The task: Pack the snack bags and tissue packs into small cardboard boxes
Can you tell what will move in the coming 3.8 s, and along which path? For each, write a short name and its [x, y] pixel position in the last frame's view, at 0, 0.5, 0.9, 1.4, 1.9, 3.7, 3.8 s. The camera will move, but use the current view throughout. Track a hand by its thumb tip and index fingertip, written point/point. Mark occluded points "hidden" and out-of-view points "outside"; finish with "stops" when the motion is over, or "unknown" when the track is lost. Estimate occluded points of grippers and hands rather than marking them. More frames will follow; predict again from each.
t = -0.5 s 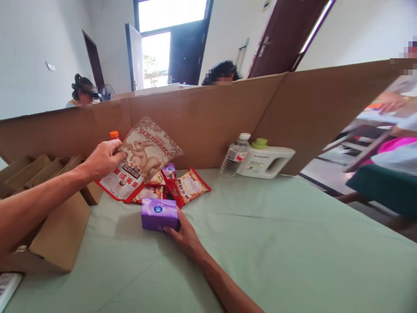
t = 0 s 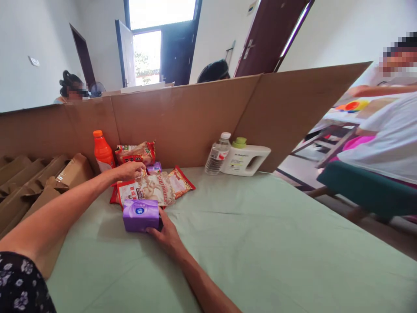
purple tissue pack: [141, 216] [139, 220] [134, 226] [131, 234] [105, 256] hidden [104, 256]
beige and red squirrel snack bag: [147, 189] [149, 199] stops
long cardboard box: [36, 217] [36, 217] [36, 217] [24, 243] outside [154, 269] [150, 283]
left hand: [148, 173]/[145, 172] [125, 196]/[126, 200] [133, 247]/[134, 236] [15, 250]/[9, 227] outside [116, 310]/[101, 272] [116, 310]/[100, 273]
right hand: [148, 227]/[152, 205] [149, 227]/[153, 210] [151, 232]/[152, 214] [151, 234]/[153, 215] [183, 257]/[181, 241] unknown

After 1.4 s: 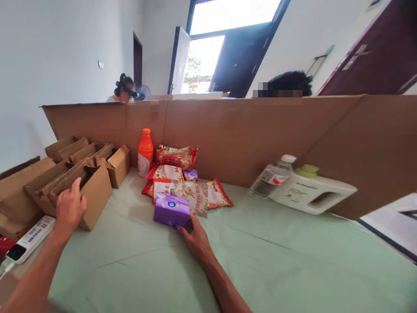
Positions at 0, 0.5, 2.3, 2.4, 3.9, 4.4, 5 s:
purple tissue pack: [172, 210] [160, 212] hidden [176, 202] [169, 240] [176, 242] [176, 242]
long cardboard box: [86, 193] [144, 257] [181, 248] [177, 257] [181, 247] [175, 242] [178, 241]
left hand: [83, 194]/[80, 179] [96, 268]/[115, 250] [144, 264]/[136, 233] [144, 265]/[135, 233] [141, 261]/[135, 233] [142, 252]/[135, 226] [136, 247]/[137, 240]
right hand: [178, 225]/[183, 210] [211, 251]/[210, 240] unknown

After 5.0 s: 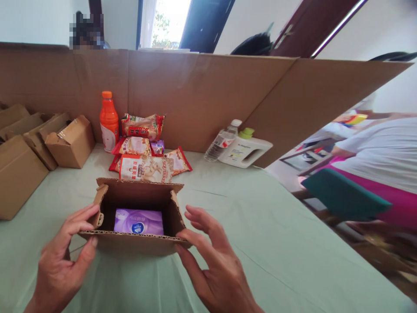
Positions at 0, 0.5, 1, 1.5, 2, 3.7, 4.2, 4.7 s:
long cardboard box: [138, 221] [136, 221] [131, 220] [129, 218] [163, 235] [245, 178] stops
small taped cardboard box: [70, 143] [70, 143] [70, 143] [70, 143] [70, 143] [70, 143] [73, 148] [86, 233]
left hand: [93, 239]/[93, 230] [95, 227]/[90, 204] [101, 221]/[103, 197] [102, 216]/[110, 207] [121, 213]/[125, 203] [96, 183]/[97, 171] [67, 138]/[64, 137] [35, 281]/[49, 279]
right hand: [185, 242]/[178, 240] [179, 239]/[175, 226] [164, 221]/[157, 212] [141, 255]/[130, 211] [161, 259]/[141, 220] [172, 224]/[167, 214] unknown

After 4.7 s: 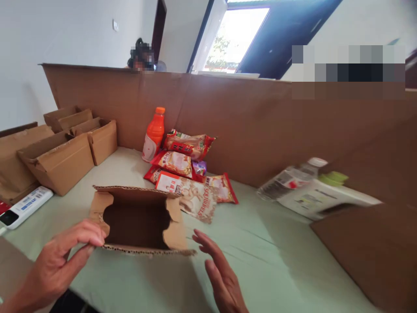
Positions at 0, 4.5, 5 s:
beige and red squirrel snack bag: [187, 194] [331, 167] [190, 192]
small taped cardboard box: [138, 222] [186, 227] [177, 225]
left hand: [91, 245]/[103, 247] [163, 231]/[160, 220] [144, 231]/[143, 229]
right hand: [206, 258]/[199, 235] [332, 219]/[324, 236] [226, 212]/[211, 216]

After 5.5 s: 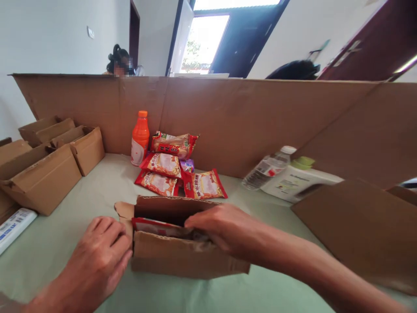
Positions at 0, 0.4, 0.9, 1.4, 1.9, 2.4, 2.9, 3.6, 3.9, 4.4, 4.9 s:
beige and red squirrel snack bag: [166, 230] [163, 223] [184, 235] [184, 227] [184, 227] [184, 227] [184, 227] [184, 227] [184, 227] [184, 227] hidden
small taped cardboard box: [182, 239] [184, 240] [190, 237] [180, 239] [184, 243] [185, 244] [184, 244] [184, 243] [181, 244] [181, 247] [184, 249]
left hand: [123, 244]/[130, 251] [139, 238]/[140, 223] [136, 242]/[146, 240] [123, 247]/[113, 223] [135, 250]/[143, 232] [138, 238]/[136, 216] [140, 241]/[142, 220] [143, 235]/[143, 228] [143, 234]/[141, 212] [151, 223]/[146, 192] [152, 232]/[159, 229]
right hand: [204, 228]/[191, 238] [205, 234]/[208, 250] [213, 230]/[212, 236] [239, 232]/[228, 234] [234, 281]/[216, 259] [235, 259]/[224, 244] [259, 243]/[244, 230] [227, 246]/[215, 232] [223, 243]/[212, 237] [217, 244]/[207, 241] [223, 261]/[216, 232]

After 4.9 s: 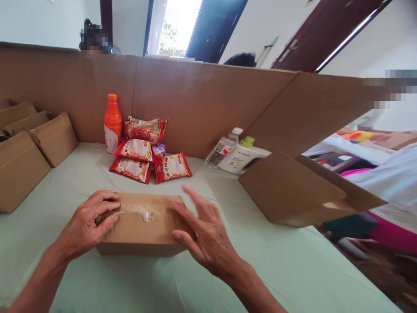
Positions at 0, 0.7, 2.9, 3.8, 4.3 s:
small taped cardboard box: [143, 223] [138, 222] [286, 223] stops
wide cardboard box: [20, 170] hidden [81, 200] [126, 213] [142, 217]
red-edged snack bag: [172, 166] [172, 166] [172, 166] [168, 166] [198, 174]
left hand: [116, 213]/[123, 210] [114, 210]/[118, 204] [50, 226]/[60, 232] unknown
right hand: [175, 227]/[171, 205] [156, 253]/[138, 206] [172, 261]/[166, 241] [179, 165]/[168, 152] [210, 177]/[208, 180]

